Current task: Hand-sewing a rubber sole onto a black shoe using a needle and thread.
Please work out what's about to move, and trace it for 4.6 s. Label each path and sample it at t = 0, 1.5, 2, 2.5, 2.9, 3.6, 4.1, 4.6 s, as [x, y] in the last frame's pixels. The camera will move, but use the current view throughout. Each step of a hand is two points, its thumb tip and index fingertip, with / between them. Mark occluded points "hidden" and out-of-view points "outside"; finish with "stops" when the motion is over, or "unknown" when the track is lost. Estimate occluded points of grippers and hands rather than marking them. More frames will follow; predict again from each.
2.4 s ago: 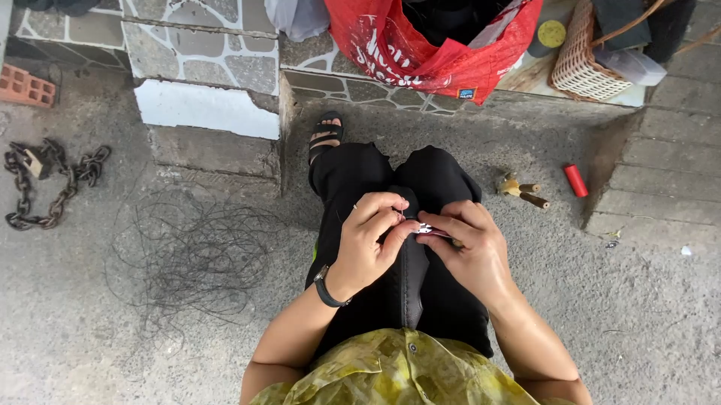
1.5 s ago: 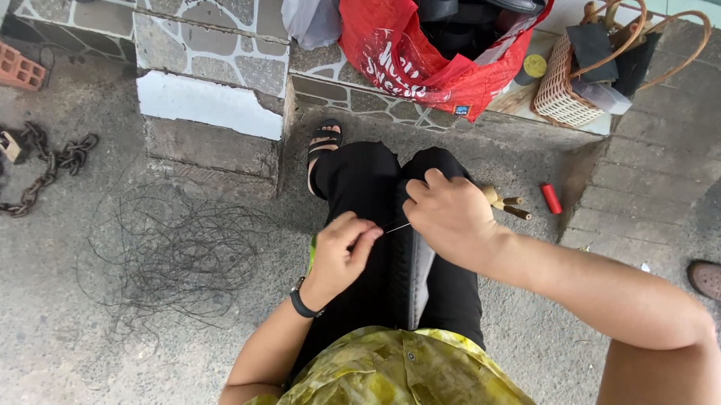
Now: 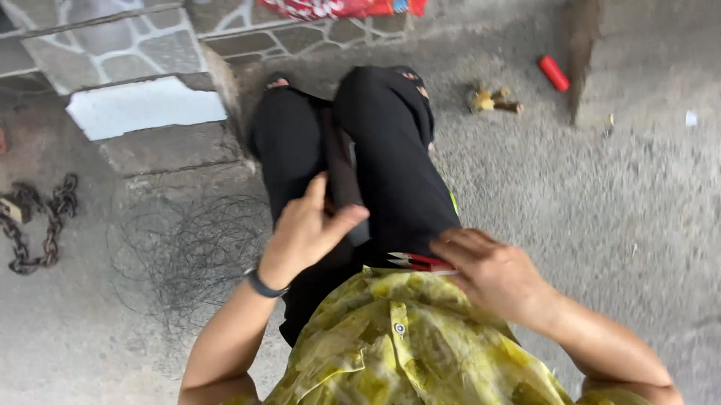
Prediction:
black shoe with rubber sole: [344, 180] [335, 176] [334, 170] [334, 179] [334, 179] [334, 172] stops
red thread snips: [421, 262] [407, 258] stops
wooden-handled sewing awl: hidden [388, 248] [374, 243] [359, 262] [363, 249] hidden hidden [387, 234]
black sewing thread: hidden hidden hidden [289, 269] [293, 261] [471, 174] [415, 217] hidden
left hand: [363, 214]/[327, 176] [356, 259]/[332, 210] [360, 262]/[338, 212] [312, 319]/[306, 305] [281, 280]/[285, 278] [340, 240]/[339, 231] [344, 264]/[318, 213] [360, 257]/[329, 198]
right hand: [448, 276]/[434, 249] [392, 251]/[366, 241] [374, 258]/[369, 236] [350, 322]/[330, 306] [352, 264]/[347, 246] [522, 198]/[504, 192] [484, 219]/[444, 215] [392, 236]/[365, 231]

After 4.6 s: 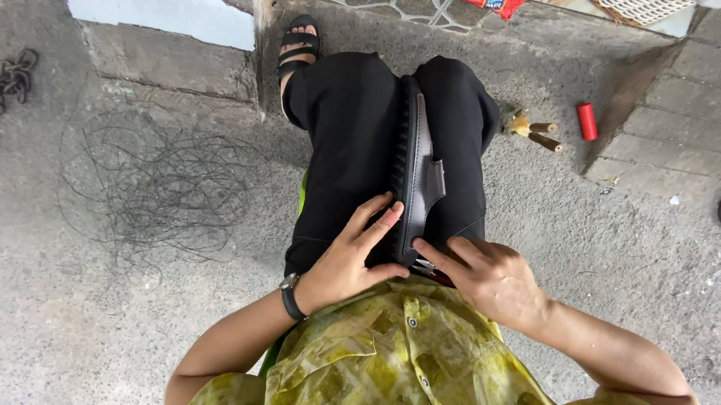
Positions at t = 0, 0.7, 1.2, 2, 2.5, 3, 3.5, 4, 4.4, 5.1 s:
black shoe with rubber sole: [416, 171] [413, 197] [404, 198] [416, 206] [416, 206] [419, 208] [417, 202] [421, 204] stops
wooden-handled sewing awl: [448, 256] [432, 271] [421, 266] [443, 280] [465, 291] [456, 290] [449, 289] [467, 308] [451, 292] [440, 272]
black sewing thread: hidden hidden hidden hidden [329, 274] [402, 264] [477, 253] [476, 274] [393, 237] [394, 257]
left hand: [408, 270]/[403, 203] [408, 286]/[402, 231] [400, 289]/[394, 230] [404, 286]/[400, 260] [425, 301]/[411, 297] [432, 319]/[424, 269] [419, 296]/[432, 255] [395, 262]/[410, 283] [383, 164]/[386, 212] [415, 298]/[409, 221]
right hand: [451, 259]/[421, 245] [429, 292]/[420, 267] [420, 283]/[404, 264] [444, 293]/[423, 274] [449, 298]/[443, 281] [595, 277]/[592, 267] [437, 297]/[424, 277] [452, 313]/[439, 307] [433, 298]/[429, 274] [434, 286]/[421, 267]

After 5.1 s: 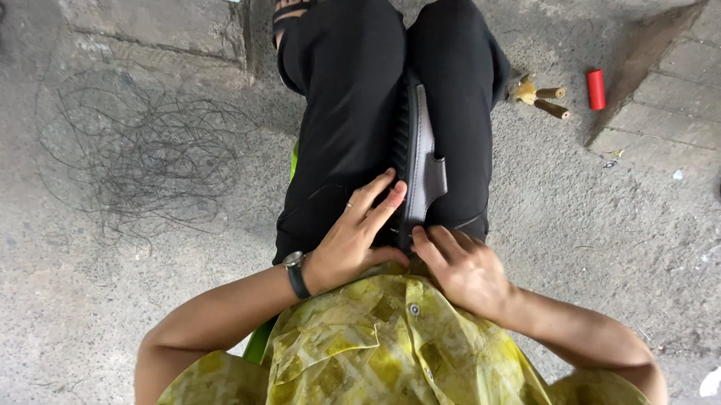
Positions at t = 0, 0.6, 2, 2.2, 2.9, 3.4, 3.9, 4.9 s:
wooden-handled sewing awl: [435, 241] [434, 246] [446, 249] [447, 282] [455, 254] [445, 238] [432, 238] hidden
black sewing thread: [387, 223] [388, 238] [315, 231] [315, 231] [391, 197] hidden hidden [525, 233]
left hand: [408, 267]/[404, 185] [394, 254]/[388, 231] [404, 265]/[402, 266] [405, 271]/[395, 273] [372, 120]/[396, 163] [403, 256]/[403, 174] [400, 253]/[384, 221] [404, 260]/[403, 255]
right hand: [429, 255]/[415, 236] [421, 256]/[416, 239] [452, 254]/[438, 247] [447, 278]/[438, 285] [428, 253]/[420, 252] [452, 242]/[424, 228] [421, 247]/[415, 228] [595, 243]/[617, 233]

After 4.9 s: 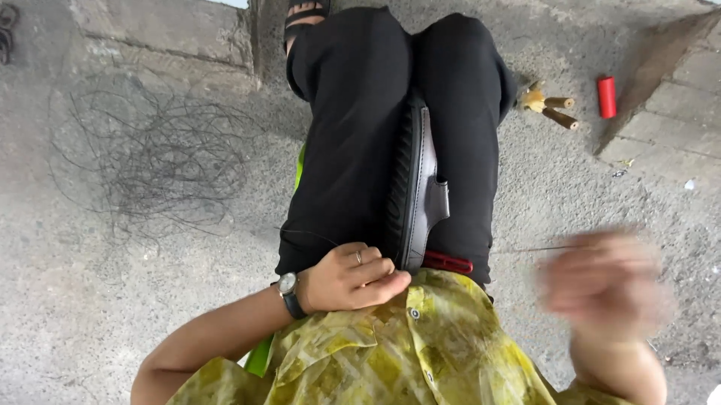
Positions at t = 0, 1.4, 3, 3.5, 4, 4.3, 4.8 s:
wooden-handled sewing awl: hidden [448, 247] [446, 258] [466, 254] [470, 277] [472, 293] [449, 251]
black sewing thread: [530, 249] hidden [320, 231] [319, 234] [338, 223] [353, 215] [379, 199]
left hand: [406, 277]/[405, 274] [408, 262]/[409, 184] [403, 264]/[401, 266] [406, 265]/[397, 268] [403, 269]/[390, 239] [399, 246]/[420, 256] [375, 151]/[369, 155]
right hand: [600, 265]/[623, 254] [458, 256]/[427, 235] [455, 269]/[443, 253] [489, 265]/[474, 260] [684, 273]/[670, 283] [455, 280]/[440, 264] [455, 261]/[432, 236]

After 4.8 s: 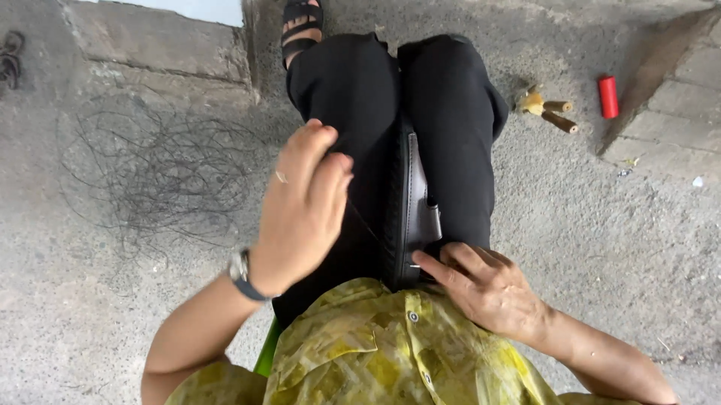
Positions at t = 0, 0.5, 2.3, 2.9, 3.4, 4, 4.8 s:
black shoe with rubber sole: [412, 202] [412, 200] [404, 214] [412, 220] [412, 216] [421, 205] [412, 205]
wooden-handled sewing awl: [440, 267] [442, 257] [471, 279] [443, 283] [444, 266] [438, 264] [445, 278]
black sewing thread: [365, 223] hidden hidden [371, 230] hidden hidden [306, 256]
left hand: [359, 176]/[353, 179] [402, 278]/[395, 204] [401, 297]/[375, 266] [350, 172]/[344, 186] [404, 293]/[400, 204] [398, 285]/[381, 276] [410, 284]/[411, 279]
right hand: [447, 276]/[423, 253] [452, 260]/[419, 247] [452, 298]/[454, 248] [438, 293]/[424, 259] [456, 278]/[423, 259] [430, 276]/[425, 258] [452, 291]/[441, 272]

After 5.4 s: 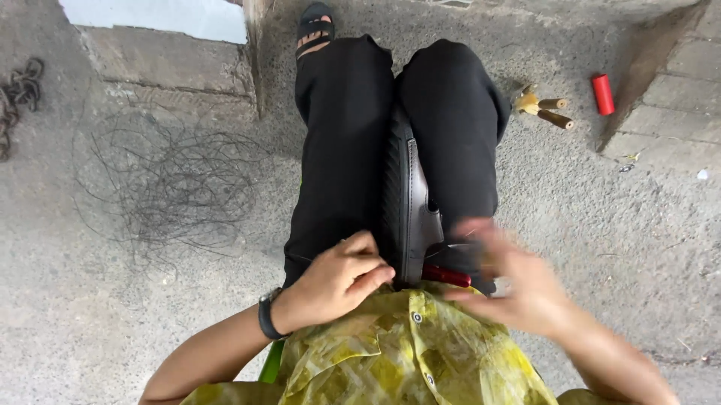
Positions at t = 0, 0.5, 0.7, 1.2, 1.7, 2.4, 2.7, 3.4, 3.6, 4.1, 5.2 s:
black shoe with rubber sole: [408, 200] [413, 196] [413, 196] [413, 194] [415, 195] [410, 200] [410, 200] [408, 200] [409, 198] [417, 193] [410, 256]
wooden-handled sewing awl: [484, 253] [449, 266] [444, 250] [439, 244] [439, 249] [431, 249] [434, 251] [488, 262] [505, 266] [461, 270] [471, 276]
black sewing thread: [451, 244] [381, 196] hidden hidden hidden hidden hidden [315, 251] [355, 245] [492, 224] hidden
left hand: [388, 270]/[377, 278] [358, 141]/[357, 170] [379, 223]/[383, 167] [411, 263]/[400, 183] [411, 268]/[402, 196] [384, 266]/[372, 265] [391, 255]/[386, 235] [414, 278]/[404, 274] [408, 280]/[381, 243] [398, 247]/[414, 265] [405, 195]/[465, 171]
right hand: [480, 288]/[479, 265] [441, 267]/[430, 246] [455, 253]/[428, 239] [442, 252]/[422, 236] [437, 267]/[421, 241] [426, 259]/[418, 242] [424, 259]/[418, 242] [492, 293]/[476, 295] [494, 278]/[497, 236] [441, 284]/[450, 236] [443, 267]/[435, 235]

